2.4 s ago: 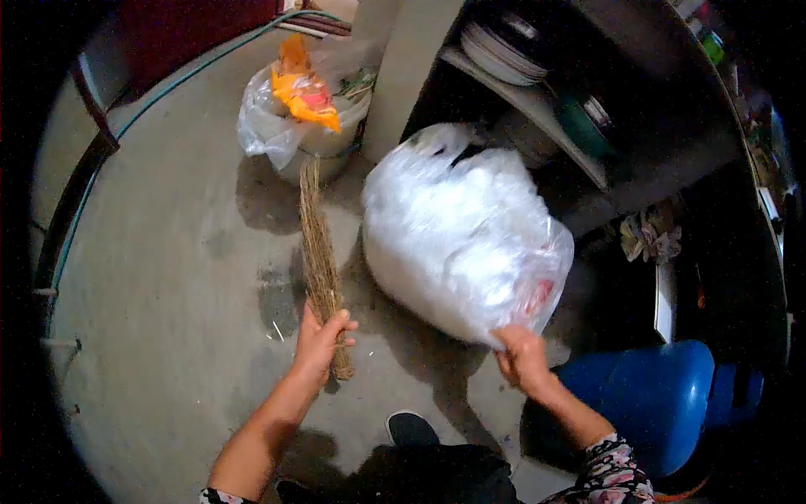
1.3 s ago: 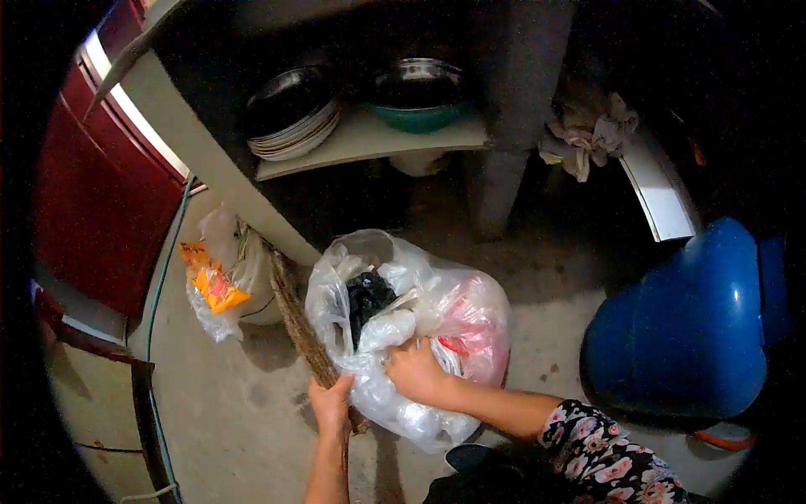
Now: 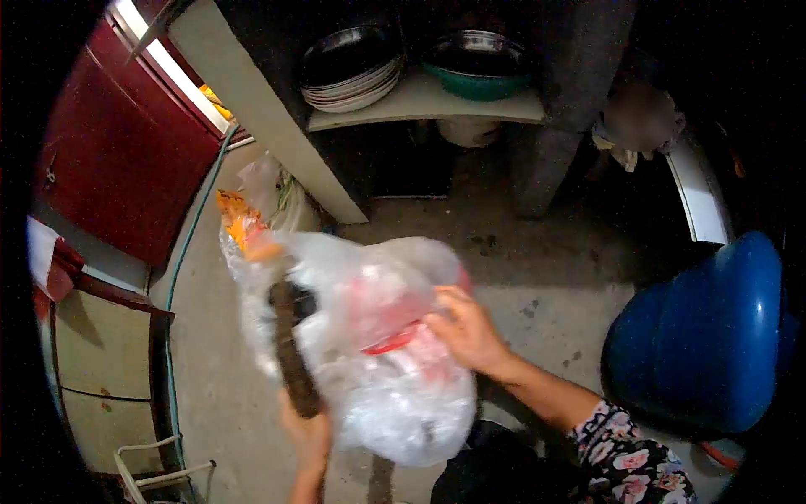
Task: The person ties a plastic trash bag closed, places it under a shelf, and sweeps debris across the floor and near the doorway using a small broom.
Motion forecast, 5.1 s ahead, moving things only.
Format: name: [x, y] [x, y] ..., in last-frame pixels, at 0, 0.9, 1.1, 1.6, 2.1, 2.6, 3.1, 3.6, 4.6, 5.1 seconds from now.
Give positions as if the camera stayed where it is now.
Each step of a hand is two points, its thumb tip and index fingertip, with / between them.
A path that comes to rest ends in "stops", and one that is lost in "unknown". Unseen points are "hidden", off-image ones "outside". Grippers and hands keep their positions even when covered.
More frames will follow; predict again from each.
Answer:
large translucent plastic trash bag: [371, 340] [253, 383] stops
small straw hand broom: [292, 353] [376, 319] [458, 290] [504, 164] [520, 217] [504, 235] [503, 233] [453, 275] [491, 287] [505, 223]
left hand: [315, 397]/[305, 390] [392, 347]/[385, 343] [456, 314]/[440, 303] [423, 355]/[417, 330] [422, 352]/[419, 330] [425, 358]/[417, 328] [434, 347]/[418, 312] [427, 337]/[415, 304] [415, 364]/[399, 331] [424, 350]/[415, 320]
right hand: [429, 319]/[427, 304] [387, 391]/[385, 352] [460, 335]/[468, 304] [506, 173]/[509, 170] [523, 223]/[524, 213] [513, 248]/[518, 230] [525, 242]/[515, 225] [486, 291]/[472, 275] [508, 318]/[507, 298] [499, 234]/[509, 224]

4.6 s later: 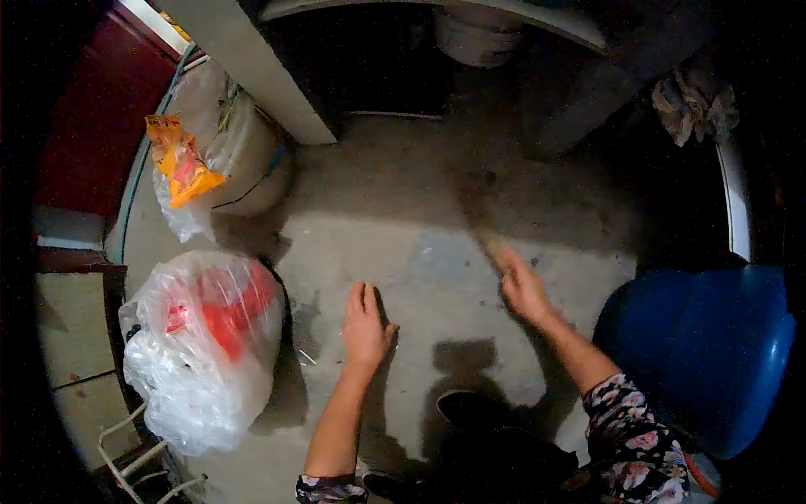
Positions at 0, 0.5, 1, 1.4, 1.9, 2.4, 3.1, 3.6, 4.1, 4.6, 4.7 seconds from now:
large translucent plastic trash bag: [201, 350] [201, 350] [201, 350] [201, 350] [201, 350] [201, 350] [201, 350] [201, 350] [196, 348] [199, 354] [257, 276]
small straw hand broom: [486, 234] [517, 159] [509, 146] [385, 188] [376, 158] [376, 194] [314, 238] [365, 314] [207, 416] stops
left hand: [389, 326]/[370, 285] [401, 309]/[391, 271] [388, 307]/[389, 281] [387, 307]/[387, 283] [389, 304]/[389, 283] [394, 318]/[388, 285] [249, 434]/[266, 429] [168, 452]/[180, 425] [169, 415]/[163, 405] [118, 438]/[105, 425] [140, 375]/[129, 359]
right hand: [505, 276]/[507, 252] [508, 173]/[520, 162] [514, 171]/[518, 162] [419, 220]/[423, 197] [375, 180]/[394, 161] [428, 205]/[416, 176] [370, 241]/[352, 222] [443, 328]/[425, 298] [206, 344]/[203, 323] [203, 326]/[199, 314] [389, 230]/[385, 225]

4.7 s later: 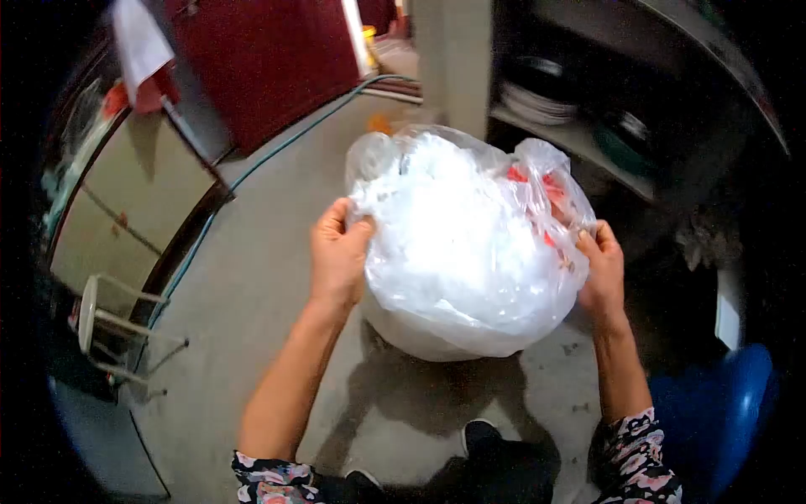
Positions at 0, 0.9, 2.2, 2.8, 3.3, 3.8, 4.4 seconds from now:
large translucent plastic trash bag: [466, 242] [513, 234] [501, 256] [496, 256] [491, 260] [488, 272] [475, 266]
left hand: [373, 223]/[378, 206] [530, 278]/[537, 243] [518, 221]/[519, 222] [516, 205]/[523, 229] [519, 216]/[518, 248] [474, 211]/[476, 211] [468, 198]/[461, 207]
right hand: [583, 235]/[581, 233] [566, 261]/[571, 253] [481, 248]/[487, 241] [535, 224]/[525, 228] [502, 220]/[481, 193] [510, 243]/[513, 237] [519, 233]/[525, 236]

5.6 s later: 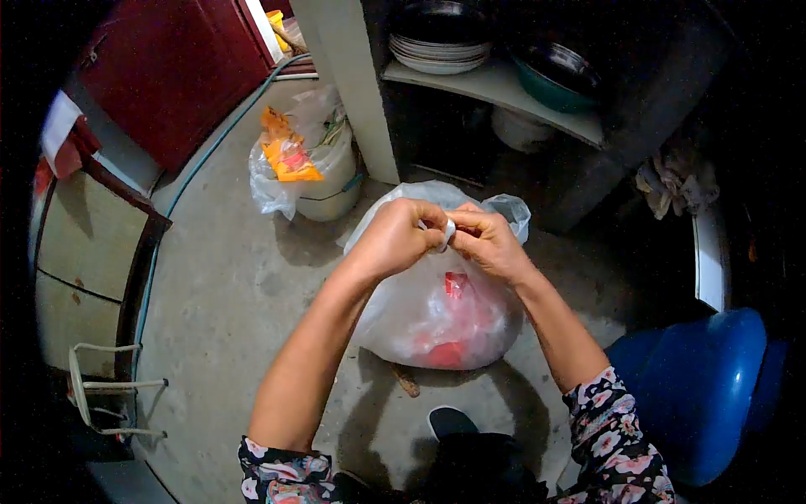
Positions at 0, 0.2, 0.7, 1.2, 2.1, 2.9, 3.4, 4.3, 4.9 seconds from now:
large translucent plastic trash bag: [436, 280] [438, 281] [440, 283] [437, 276] [440, 265] [441, 271] [444, 282] [448, 281] [454, 281]
left hand: [439, 239]/[442, 238] [441, 245]/[441, 244] [416, 214]/[413, 218] [386, 248]/[375, 229] [369, 243]/[366, 231] [444, 205]/[444, 230] [461, 216]/[467, 236] [423, 213]/[419, 218] [461, 233]/[456, 234]
right hand: [449, 235]/[438, 223] [446, 236]/[439, 223] [455, 260]/[450, 255] [462, 275]/[469, 264] [498, 279]/[502, 259] [473, 219]/[473, 204] [455, 231]/[458, 203] [468, 215]/[468, 214] [464, 222]/[468, 211]

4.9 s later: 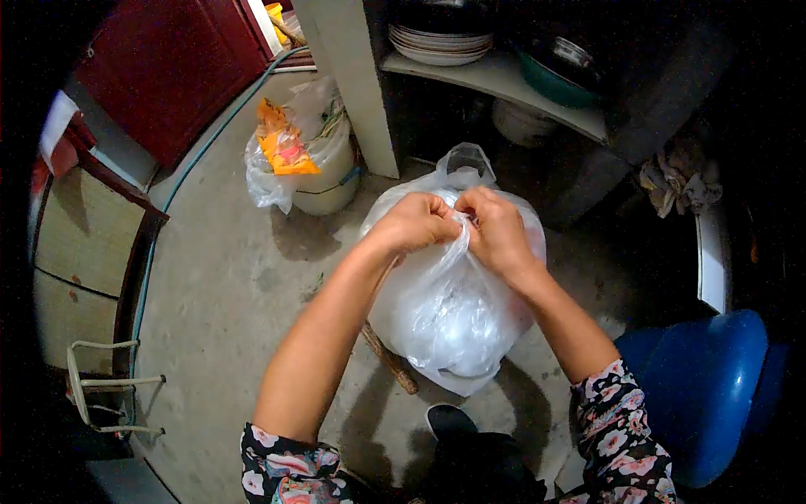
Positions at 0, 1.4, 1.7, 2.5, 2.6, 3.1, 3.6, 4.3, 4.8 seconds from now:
left hand: [459, 228]/[453, 229] [469, 197]/[472, 198] [465, 208]/[475, 204] [468, 228]/[460, 228] [464, 230]/[457, 229] [459, 219]/[452, 222] [436, 208]/[430, 215] [441, 204]/[435, 214] [440, 218]/[433, 226]
right hand: [462, 217]/[466, 206] [500, 198]/[488, 199] [483, 207]/[469, 190] [473, 219]/[465, 212] [472, 220]/[461, 212] [474, 222]/[470, 220] [476, 244]/[473, 239] [459, 244]/[467, 225] [482, 238]/[471, 220]

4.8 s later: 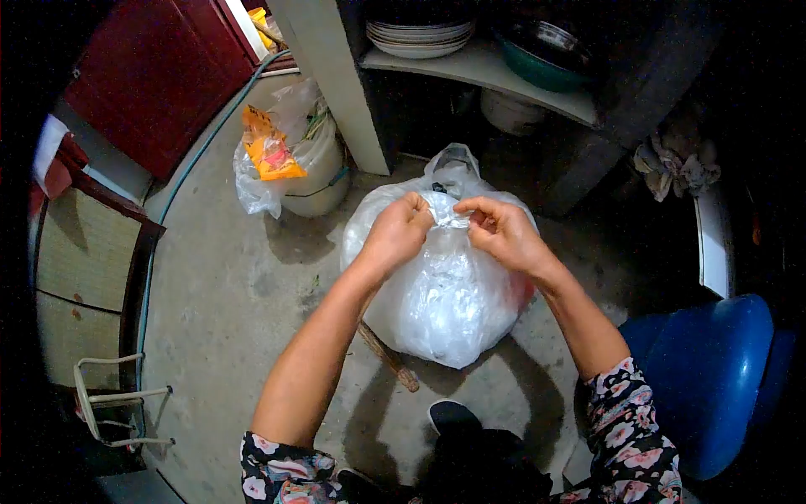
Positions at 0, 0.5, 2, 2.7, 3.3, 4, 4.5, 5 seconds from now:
large translucent plastic trash bag: [438, 267] [440, 267] [444, 262] [443, 261] [440, 265] [441, 245] [438, 151] [454, 144]
left hand: [430, 214]/[424, 222] [438, 207]/[436, 215] [434, 210]/[428, 210] [444, 219]/[430, 194] [387, 248]/[386, 250] [376, 348]/[392, 342] [404, 200]/[427, 185] [436, 172]/[453, 176]
right hand: [475, 231]/[462, 213] [481, 227]/[456, 198] [467, 226]/[470, 227] [473, 227]/[473, 216] [464, 229]/[466, 224] [485, 179]/[474, 186] [494, 127]/[482, 126] [463, 171]/[467, 127]

